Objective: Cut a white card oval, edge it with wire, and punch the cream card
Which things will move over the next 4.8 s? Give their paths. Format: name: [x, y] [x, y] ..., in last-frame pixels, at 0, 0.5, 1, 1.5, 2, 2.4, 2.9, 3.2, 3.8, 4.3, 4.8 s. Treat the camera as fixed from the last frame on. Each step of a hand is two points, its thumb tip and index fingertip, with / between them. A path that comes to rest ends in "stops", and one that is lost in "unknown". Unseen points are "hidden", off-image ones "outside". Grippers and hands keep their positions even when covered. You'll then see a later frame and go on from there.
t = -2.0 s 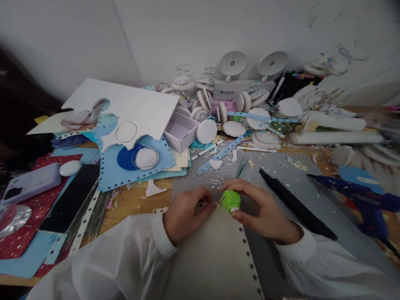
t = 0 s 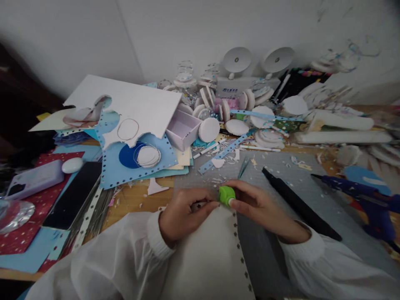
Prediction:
cream card with punched edges: [206, 257] [208, 257] [209, 258] [208, 257] [208, 257] [208, 256] [208, 256] [209, 259] [211, 267] [211, 262] [211, 251]
left hand: [218, 203]/[217, 210] [218, 203]/[218, 210] [218, 203]/[217, 210] [216, 200]/[216, 206] [215, 199]/[217, 203] [215, 198]/[217, 203] [214, 198]/[216, 203] [216, 196]/[217, 201] [246, 236]/[222, 200] [240, 228]/[220, 203] [235, 213]/[219, 194]
right hand: [227, 202]/[221, 188] [227, 194]/[220, 187] [228, 200]/[226, 195] [225, 212]/[222, 197] [225, 214]/[222, 197] [224, 216]/[221, 195] [224, 218]/[218, 195] [222, 211]/[222, 199] [227, 212]/[226, 203] [227, 210]/[223, 200] [224, 200]/[221, 190]

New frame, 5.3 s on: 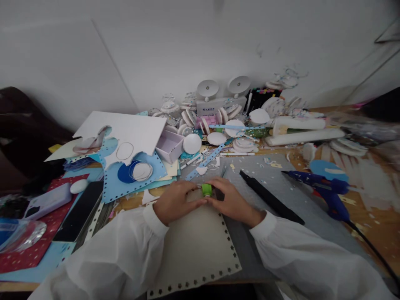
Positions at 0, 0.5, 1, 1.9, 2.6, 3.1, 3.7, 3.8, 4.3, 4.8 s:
green craft punch: [207, 190] [208, 188] [200, 192] [201, 208] stops
teal tweezers: [224, 171] [224, 171] [224, 171] [226, 169] [232, 195] [240, 199] [230, 206] stops
left hand: [206, 200]/[200, 193] [200, 203]/[199, 201] [208, 197]/[204, 193] [207, 218]/[203, 202] [206, 215]/[205, 199] [208, 216]/[205, 200] stops
right hand: [204, 197]/[203, 188] [203, 193]/[205, 189] [203, 206]/[200, 187] [227, 179]/[220, 176] [230, 190]/[230, 199] [218, 189]/[216, 191] [208, 200]/[207, 197] [209, 200]/[205, 195] [210, 197]/[208, 192] [210, 199]/[205, 199]

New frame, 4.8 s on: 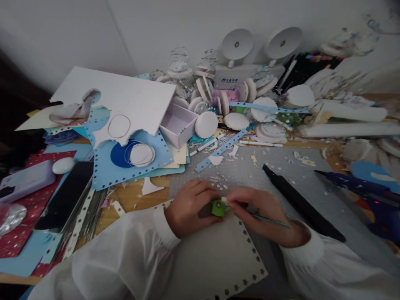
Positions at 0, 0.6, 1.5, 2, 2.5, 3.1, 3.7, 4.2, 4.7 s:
green craft punch: [218, 208] [217, 211] [218, 208] [218, 208] [217, 202] stops
cream card with punched edges: [211, 254] [211, 254] [211, 254] [211, 254] [210, 252] [206, 248] [205, 248] [205, 249] [209, 247]
teal tweezers: [256, 216] [256, 215] [261, 215] [259, 217] [262, 214] [252, 225] [241, 234] [245, 227] [253, 197]
left hand: [226, 222]/[222, 199] [225, 222]/[223, 201] [228, 223]/[222, 201] [228, 222]/[222, 200] [225, 212]/[219, 194] [222, 206]/[215, 196] [222, 208]/[213, 197] [223, 206]/[213, 196] [221, 208]/[218, 195]
right hand: [231, 202]/[227, 203] [228, 202]/[226, 201] [234, 198]/[233, 196] [231, 200]/[228, 197] [237, 207]/[241, 214] [233, 217]/[236, 219] [226, 214]/[222, 220] [230, 213]/[235, 222] [234, 183]/[232, 178]

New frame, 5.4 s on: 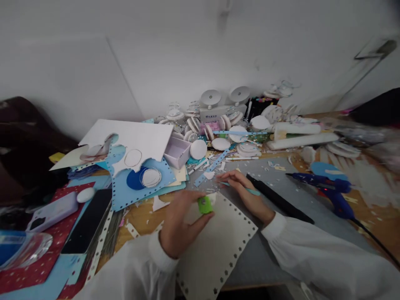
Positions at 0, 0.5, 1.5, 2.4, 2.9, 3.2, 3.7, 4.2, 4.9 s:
green craft punch: [205, 205] [166, 217] [225, 196] [250, 199] stops
cream card with punched edges: [211, 242] [202, 264] [222, 267] [215, 276] [216, 273] [216, 273] [217, 280] [222, 286] [220, 280]
teal tweezers: [247, 190] [229, 184] hidden [237, 188] stops
left hand: [211, 212]/[206, 198] [168, 227]/[169, 207] [209, 232]/[208, 218] [191, 234]/[188, 221] [192, 217]/[196, 222] [195, 227]/[198, 224] [190, 238]/[196, 226] [218, 252]/[207, 219] [201, 252]/[193, 226]
right hand: [229, 180]/[224, 180] [231, 181]/[227, 180] [227, 200]/[228, 190] [218, 224]/[217, 228] [211, 222]/[205, 221] [214, 228]/[206, 223] [225, 235]/[211, 227] [232, 248]/[213, 230] [257, 250]/[236, 225]

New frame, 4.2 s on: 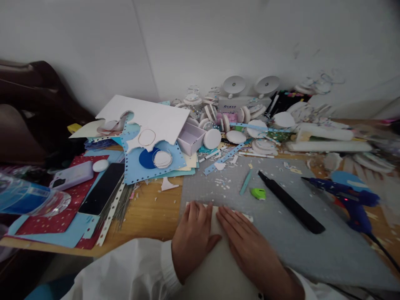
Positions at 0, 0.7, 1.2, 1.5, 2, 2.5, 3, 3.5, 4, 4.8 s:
cream card with punched edges: [219, 265] [218, 259] [222, 261] [206, 250] [189, 248] [186, 249] [185, 248] hidden hidden [184, 247]
black utility knife: [291, 203] [291, 203] [291, 203] [291, 203] [288, 201] [260, 262] [269, 257] [271, 254] [271, 252] [294, 262]
left hand: [218, 236]/[211, 205] [202, 233]/[197, 209] [220, 259]/[216, 219] [223, 255]/[214, 211] [213, 249]/[213, 211] [211, 253]/[214, 210] [210, 254]/[216, 212] unknown
right hand: [233, 235]/[217, 216] [257, 241]/[241, 215] [255, 245]/[236, 222] [277, 253]/[258, 228] [290, 210]/[291, 199] [284, 288]/[261, 256] [294, 285]/[272, 251] [292, 274]/[272, 244] [290, 273]/[270, 243] [314, 289]/[295, 254]

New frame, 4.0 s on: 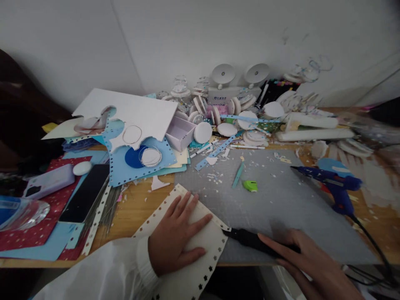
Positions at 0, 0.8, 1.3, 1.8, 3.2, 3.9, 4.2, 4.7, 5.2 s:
cream card with punched edges: hidden [176, 248] [171, 241] [170, 239] [171, 242] [171, 242] [172, 241] [184, 254] [184, 256]
black utility knife: [262, 244] [285, 251] [287, 254] hidden [262, 252] [258, 246] [254, 241] [257, 248] [245, 238]
right hand: [281, 263]/[262, 235] [303, 274]/[285, 243] [294, 273]/[284, 253] unknown

